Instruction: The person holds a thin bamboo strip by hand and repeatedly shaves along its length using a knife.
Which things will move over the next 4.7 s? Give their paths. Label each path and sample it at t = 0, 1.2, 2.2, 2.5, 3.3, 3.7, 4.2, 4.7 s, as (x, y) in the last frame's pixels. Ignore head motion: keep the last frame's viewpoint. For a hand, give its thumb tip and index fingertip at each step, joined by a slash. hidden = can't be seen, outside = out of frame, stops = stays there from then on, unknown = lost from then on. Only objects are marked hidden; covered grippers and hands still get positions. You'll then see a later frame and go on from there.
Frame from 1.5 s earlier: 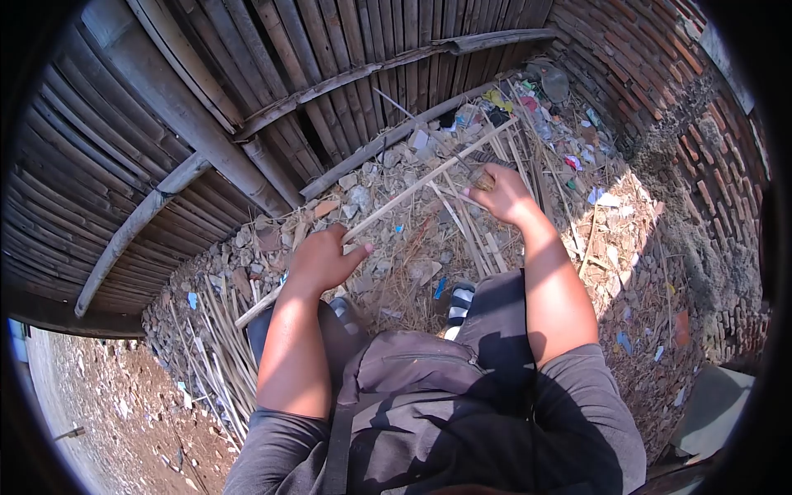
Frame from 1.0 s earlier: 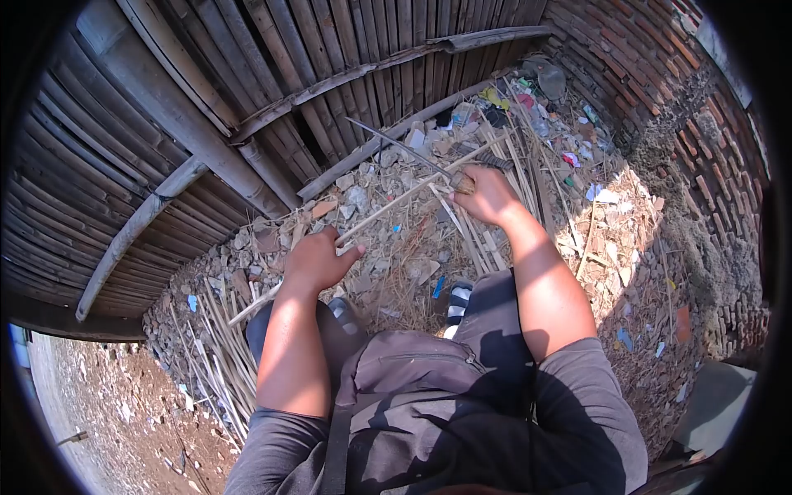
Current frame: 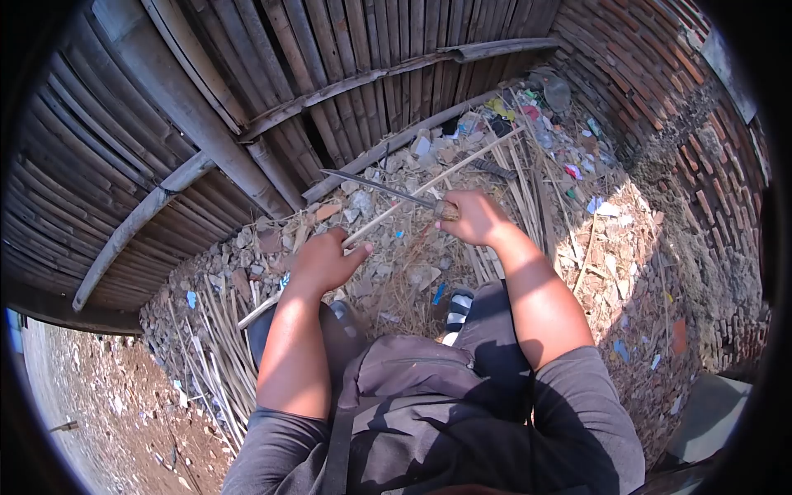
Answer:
thin pale bamboo strip: (387, 213) (398, 220) (410, 233) (403, 237) (392, 201) (403, 207) (408, 193) (412, 193)
long knife with wooden handle: (396, 193) (399, 185) (396, 201) (383, 227) (392, 181) (400, 182) (404, 163) (389, 177)
left hand: (371, 247)/(341, 248) (375, 255)/(347, 253) (383, 263)/(357, 258) (384, 265)/(359, 259) (368, 246)/(341, 247) (370, 248)/(342, 253) (374, 245)/(349, 246) (376, 245)/(350, 248)
right hand: (440, 225)/(448, 204) (440, 218)/(448, 200) (442, 230)/(444, 209) (431, 245)/(430, 223) (435, 222)/(441, 201) (441, 218)/(449, 196) (439, 209)/(447, 183) (436, 219)/(442, 195)

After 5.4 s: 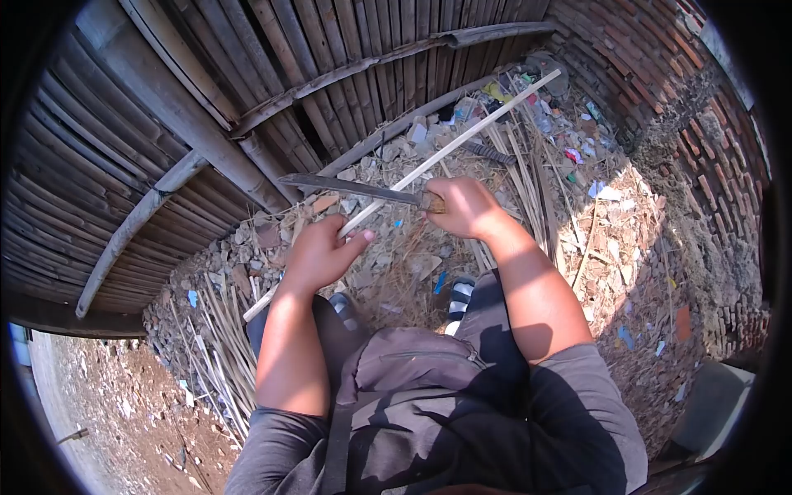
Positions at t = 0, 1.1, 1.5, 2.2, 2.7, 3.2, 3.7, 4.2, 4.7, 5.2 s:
thin pale bamboo strip: (403, 183) (399, 177) (401, 170) (401, 175) (404, 181) (398, 182) (390, 186) (374, 199) (376, 207) (378, 213)
long knife with wooden handle: (370, 191) (406, 141) (399, 150) (403, 148) (377, 178) (402, 154) (396, 162) (386, 173) (379, 186) (378, 196)
right hand: (428, 214)/(431, 193) (444, 192)/(452, 172) (446, 196)/(454, 177) (446, 192)/(452, 172) (430, 210)/(434, 188) (442, 196)/(455, 181) (439, 203)/(451, 184) (429, 209)/(438, 194) (426, 217)/(428, 198) (423, 220)/(429, 203)

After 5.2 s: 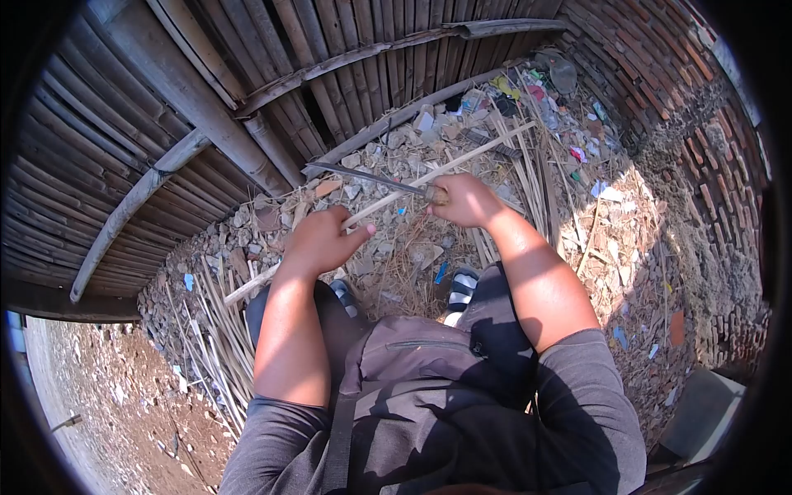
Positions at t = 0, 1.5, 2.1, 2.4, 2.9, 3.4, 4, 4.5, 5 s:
thin pale bamboo strip: (387, 199) (389, 208) (409, 184) (416, 178) (414, 166) (416, 166) (414, 170) (410, 167) (410, 175)
long knife with wooden handle: (386, 182) (383, 189) (394, 162) (417, 137) (424, 127) (397, 149) (384, 167) (409, 144) (400, 157)
right hand: (431, 209)/(438, 192) (431, 215)/(435, 196) (450, 196)/(454, 172) (459, 182)/(465, 161) (460, 181)/(469, 160) (449, 191)/(456, 169) (438, 200)/(443, 176) (452, 189)/(462, 171) (448, 198)/(456, 178)

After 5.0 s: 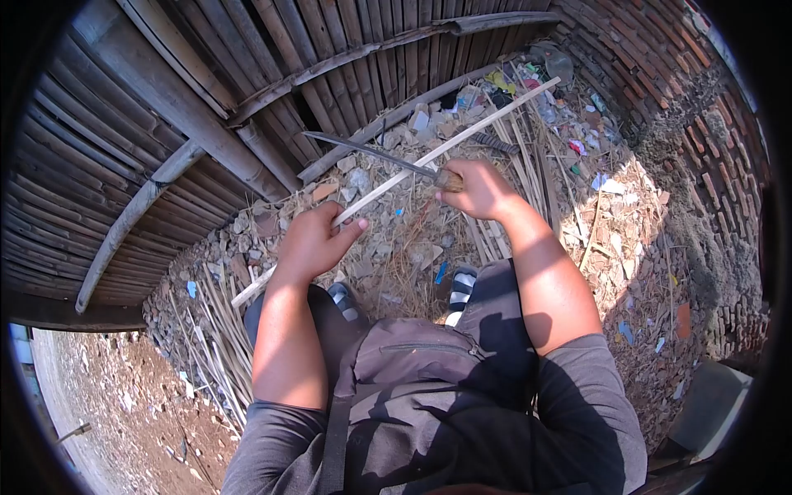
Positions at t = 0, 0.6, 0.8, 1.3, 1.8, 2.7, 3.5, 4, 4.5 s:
thin pale bamboo strip: (400, 177) (395, 189) (398, 197) (398, 191) (397, 178) (396, 163) (403, 156) (403, 164) (405, 170)
long knife with wooden handle: (390, 158) (384, 168) (383, 175) (388, 169) (400, 147) (398, 144) (381, 155) (385, 153) (373, 176)
left hand: (366, 224)/(339, 225) (369, 230)/(343, 229) (377, 236)/(348, 234) (374, 232)/(347, 229) (367, 223)/(341, 223) (362, 217)/(341, 219) (361, 219)/(339, 217) (367, 223)/(341, 224) (368, 223)/(342, 225)

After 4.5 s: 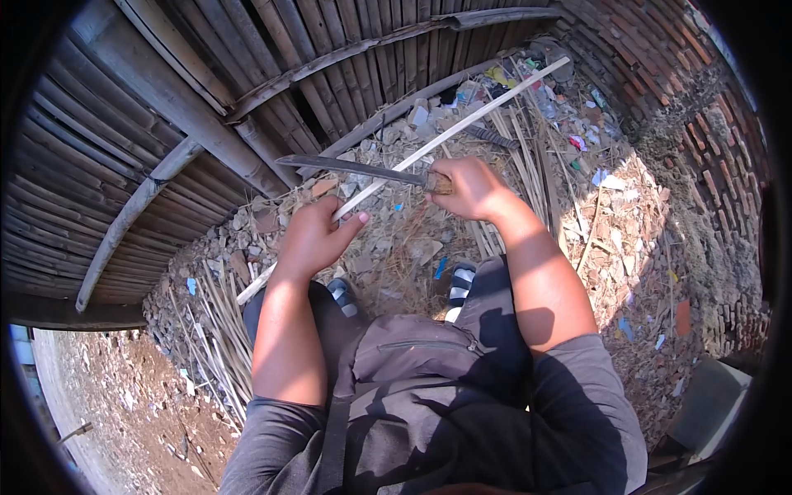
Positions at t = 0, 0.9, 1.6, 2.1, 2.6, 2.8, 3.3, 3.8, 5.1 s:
long knife with wooden handle: (371, 171) (410, 122) (379, 151) (398, 129) (406, 119) (365, 167) (368, 165) (369, 165) (409, 119)
right hand: (429, 199)/(434, 174) (448, 176)/(458, 155) (435, 189)/(442, 166) (444, 179)/(450, 155) (446, 172)/(457, 153) (429, 195)/(429, 171) (426, 190)/(431, 168) (428, 195)/(438, 174) (448, 169)/(456, 148)

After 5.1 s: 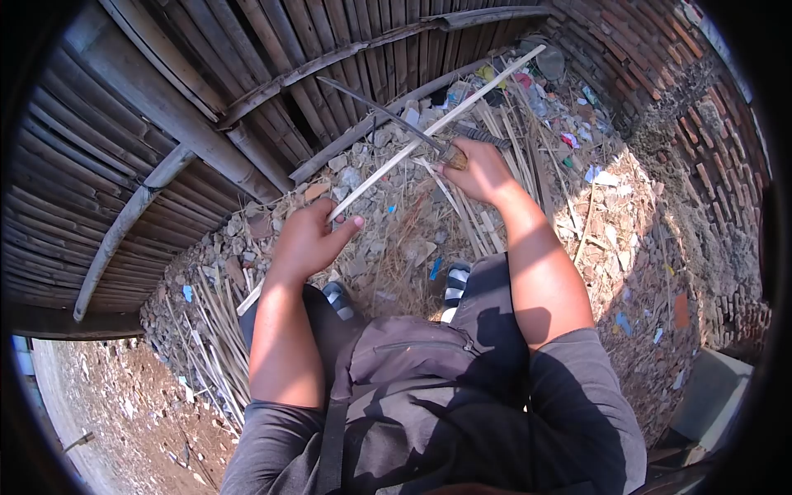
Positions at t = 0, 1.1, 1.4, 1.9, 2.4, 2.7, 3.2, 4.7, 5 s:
thin pale bamboo strip: (394, 162) (390, 161) (395, 160) (394, 162) (393, 164) (394, 164) (393, 165) (389, 184) (389, 191)
long knife with wooden handle: (400, 121) (388, 131) (380, 136) (400, 122) (399, 123) (385, 133) (403, 124) (380, 162) (375, 170)
right hand: (439, 170)/(446, 149) (437, 175)/(443, 153) (433, 180)/(440, 158) (440, 170)/(448, 150) (440, 172)/(447, 150) (432, 178)/(440, 159) (441, 171)/(450, 151) (427, 192)/(432, 171) (425, 197)/(430, 179)

